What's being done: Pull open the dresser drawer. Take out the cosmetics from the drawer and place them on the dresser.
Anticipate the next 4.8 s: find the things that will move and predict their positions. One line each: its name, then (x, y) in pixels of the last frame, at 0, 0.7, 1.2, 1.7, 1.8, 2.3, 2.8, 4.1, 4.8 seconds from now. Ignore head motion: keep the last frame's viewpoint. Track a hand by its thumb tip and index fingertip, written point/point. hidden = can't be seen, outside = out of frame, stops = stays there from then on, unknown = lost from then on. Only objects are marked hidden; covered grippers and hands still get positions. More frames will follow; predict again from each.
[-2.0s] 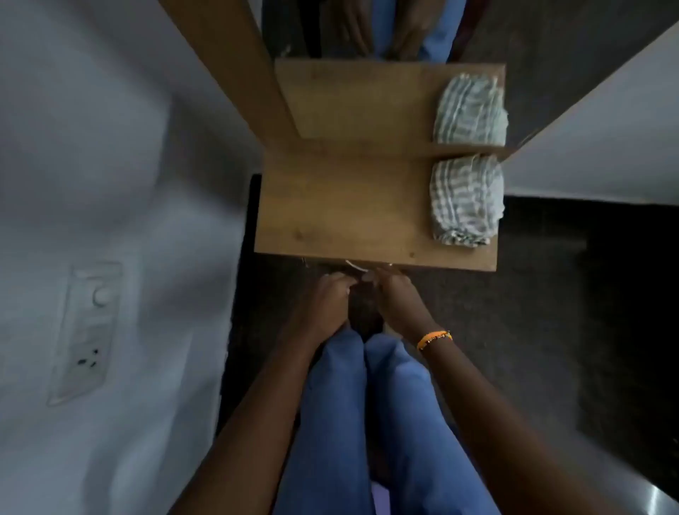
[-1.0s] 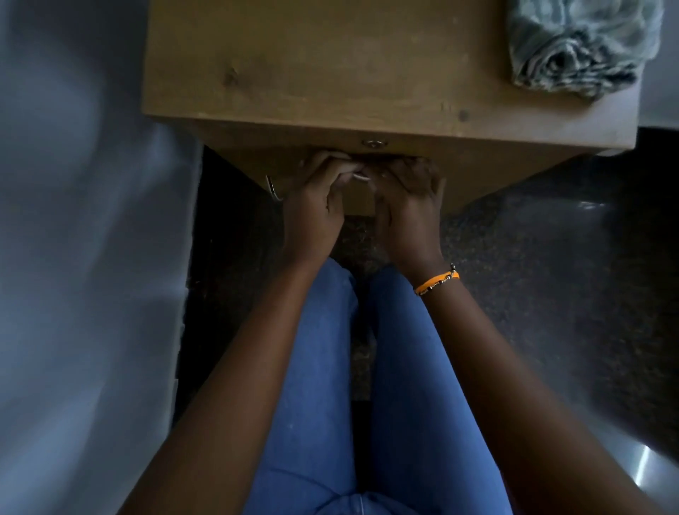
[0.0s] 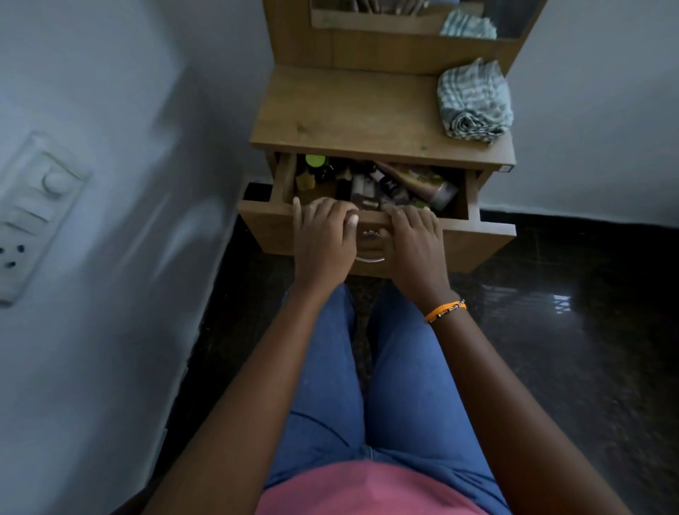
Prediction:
wooden dresser drawer: (373, 210) (371, 235) (370, 242) stops
pink Vaseline lotion tube: (416, 183) (416, 183) (400, 214) (411, 126) (421, 118) stops
clear box of mini lipsticks: (364, 189) (364, 189) (364, 189) (364, 189) (364, 189) (364, 189) (364, 189) (364, 189) (369, 254)
dark nail polish with white cap: (386, 184) (386, 184) (386, 184) (386, 184) (386, 184) (386, 184) (388, 226) (437, 238) (437, 238)
left hand: (350, 216)/(352, 211) (353, 245)/(345, 274) (358, 249)/(343, 278) (354, 242)/(353, 260) (354, 243)/(351, 260) (350, 243)/(347, 251) (341, 248)/(339, 258) (339, 251)/(339, 257) (361, 250)/(345, 245)
right hand: (384, 232)/(389, 210) (384, 289)/(378, 269) (415, 243)/(429, 217) (419, 169)/(444, 138) (421, 143)/(450, 129) (420, 150)/(428, 146) (388, 233)/(401, 230) (385, 265)/(382, 248) (385, 253)/(397, 234)

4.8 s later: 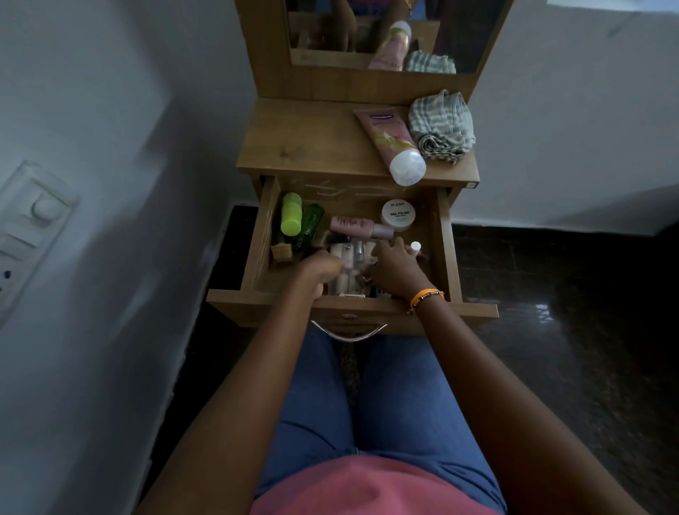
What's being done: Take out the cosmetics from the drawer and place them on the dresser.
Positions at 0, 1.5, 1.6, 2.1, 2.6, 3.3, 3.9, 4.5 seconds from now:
clear box of mini lipsticks: (351, 268) (335, 222) (325, 216) (303, 173) (318, 140) (317, 119) stops
beige nail polish with black cap: (323, 238) (323, 238) (323, 238) (323, 238) (323, 238) (323, 238) (325, 237) (347, 149)
left hand: (344, 265)/(329, 261) (314, 225)/(316, 210) (302, 216)/(302, 199) (275, 186)/(266, 170) (320, 169)/(291, 140) (306, 154)/(290, 136) (293, 215)/(302, 206) (334, 252)/(325, 243)
right hand: (366, 266)/(377, 248) (363, 277)/(357, 263) (365, 276)/(360, 263) (333, 235)/(339, 180) (341, 182)/(340, 158) (352, 164)/(342, 133) (331, 239)/(322, 235) (354, 140)/(351, 123)

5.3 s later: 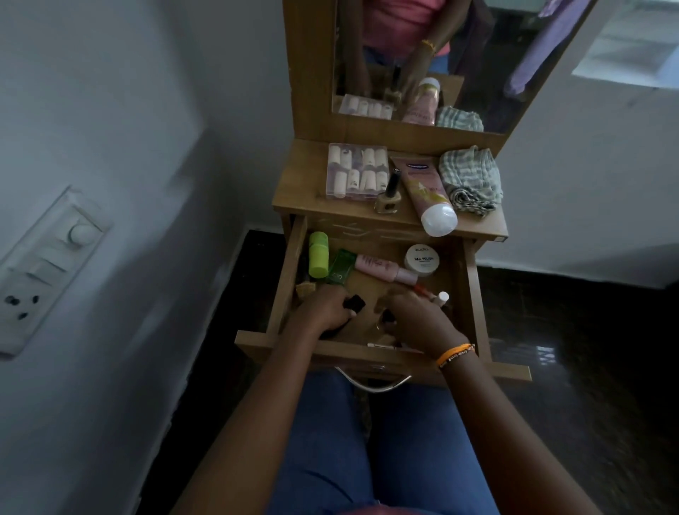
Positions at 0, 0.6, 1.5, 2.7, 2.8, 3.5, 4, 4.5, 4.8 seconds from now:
black lipstick tube: (344, 314) (313, 171) (310, 180) stops
small glass bottle with dark round cap: (387, 320) (384, 313) (323, 156) stops
small pink tube with pale cap: (385, 271) (385, 271) (385, 271) (369, 265) (368, 265) (367, 203) (344, 157) (346, 166) (346, 166)
left hand: (357, 310)/(351, 302) (318, 181)/(305, 161) (308, 207)/(307, 176) (316, 210)/(283, 165) (310, 214)/(274, 178) (338, 253)/(336, 231) (335, 256)/(328, 232) (325, 273)/(324, 244) (325, 284)/(326, 252)
right hand: (384, 321)/(375, 309) (382, 318)/(372, 312) (327, 168)/(322, 160) (380, 273)/(373, 253) (381, 276)/(375, 254) (367, 208)/(371, 192) (340, 184)/(338, 165) (348, 283)/(340, 257) (339, 297)/(332, 262)

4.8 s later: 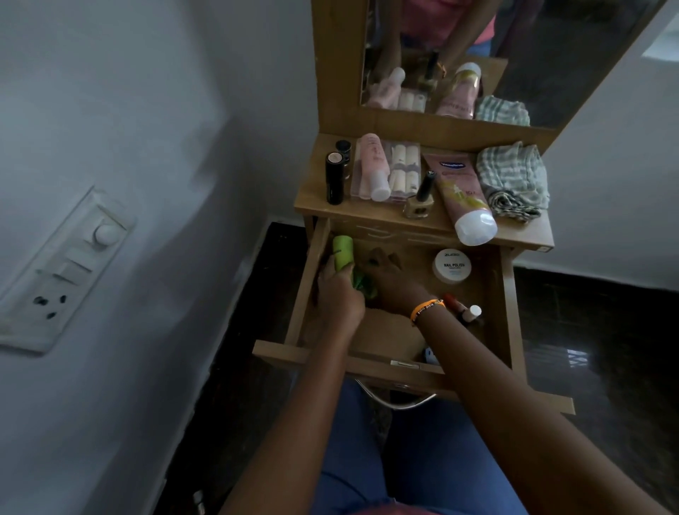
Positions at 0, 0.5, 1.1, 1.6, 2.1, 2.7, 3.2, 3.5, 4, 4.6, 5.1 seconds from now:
clear green bottle with black cap: (365, 280) (406, 278) (472, 128) (446, 159) (440, 175) stops
lime green cylindrical bottle: (343, 255) (350, 255) (363, 253) (364, 254) (367, 254) (383, 248) (425, 115) (414, 141) (403, 157) stops
tan foundation bottle with black cap: (325, 294) (325, 294) (325, 294) (325, 294) hidden hidden hidden hidden hidden hidden (359, 300)
left hand: (347, 289)/(349, 256) (362, 288)/(360, 261) (362, 284)/(369, 273) (364, 276)/(361, 263) (363, 272)/(369, 265) (389, 229)/(383, 196) (375, 239)/(381, 238) (364, 274)/(364, 255) (350, 287)/(349, 252) (341, 286)/(338, 278) (350, 292)/(344, 274)
right hand: (361, 303)/(355, 265) (402, 275)/(394, 265) (447, 138)/(470, 110) (429, 165)/(444, 140) (442, 167)/(449, 140) (381, 275)/(385, 235) (408, 131)/(443, 77) (411, 150)/(427, 109) (412, 149)/(418, 115) (384, 275)/(360, 267) (373, 300)/(353, 290)

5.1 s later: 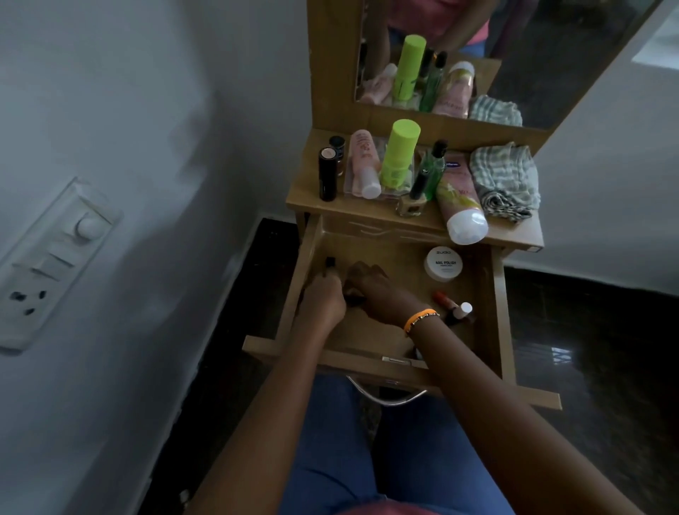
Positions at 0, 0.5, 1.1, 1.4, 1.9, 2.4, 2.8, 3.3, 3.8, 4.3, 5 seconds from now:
tan foundation bottle with black cap: (351, 298) (370, 299) (493, 114) (448, 129) (429, 141) stops
nude lip gloss with black cap: (330, 268) (355, 261) (397, 250) (398, 232) (414, 206) (450, 198) (461, 141) (444, 147) stops
dark nail polish with white cap: (459, 313) (459, 313) (459, 313) (459, 313) (459, 313) (459, 313) (459, 313) (459, 313) (459, 315) (463, 318) (397, 215)
green nail polish with black cap: (436, 338) (436, 338) (436, 338) (436, 338) (436, 338) (436, 338) (436, 338) (436, 338) (436, 338) (440, 335) (329, 242)
left hand: (342, 290)/(336, 271) (346, 279)/(340, 267) (408, 244)/(400, 249) (405, 226)/(393, 230) (411, 218)/(409, 209) (431, 204)/(425, 188) (431, 244)/(441, 241) (418, 268)/(429, 268) (428, 330)/(432, 318) (434, 331)/(438, 324) (335, 259)/(322, 235)
right hand: (364, 298)/(345, 288) (369, 296)/(367, 289) (522, 97)/(514, 100) (453, 120)/(449, 121) (458, 127)/(454, 111) (467, 179)/(458, 173) (475, 145)/(475, 133) (480, 152)/(472, 148) (454, 311)/(448, 297) (476, 308)/(460, 305) (407, 183)/(409, 178)

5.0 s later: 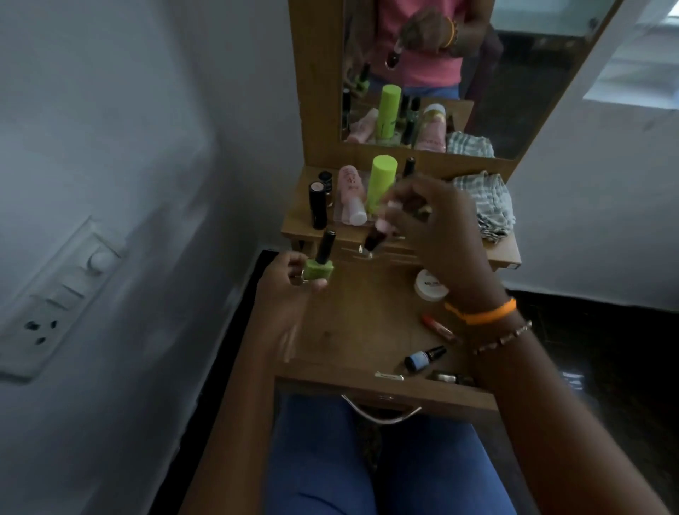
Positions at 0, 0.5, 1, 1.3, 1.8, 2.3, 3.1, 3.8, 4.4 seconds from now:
dark nail polish with white cap: (376, 236) (331, 162) stops
green nail polish with black cap: (319, 264) (266, 219) (286, 199) (299, 203) stops
red-orange lip balm tube: (438, 328) (438, 328) (438, 328) (438, 328) (426, 327) (428, 256) (429, 185) stops
black nail polish with pale label: (422, 359) (422, 359) (422, 359) (422, 359) (422, 359) (422, 359) (422, 359) (432, 365) (390, 309)
small bottle with silver cap: (448, 378) (448, 378) (448, 378) (448, 378) (448, 378) (448, 378) (448, 378) (449, 377) (434, 340)
left hand: (325, 280)/(313, 259) (277, 231)/(261, 217) (290, 208)/(283, 195) (299, 213)/(296, 198) (293, 238)/(291, 212) (387, 293)/(400, 290) (379, 299)/(389, 302) (429, 364)/(423, 357) (390, 315)/(389, 307)
right hand: (383, 208)/(384, 204) (337, 145)/(329, 145) (331, 114)/(323, 114) (352, 217)/(345, 217) (421, 327)/(430, 324) (426, 256)/(425, 248) (432, 182)/(434, 177) (455, 362)/(449, 355) (438, 362)/(436, 357)

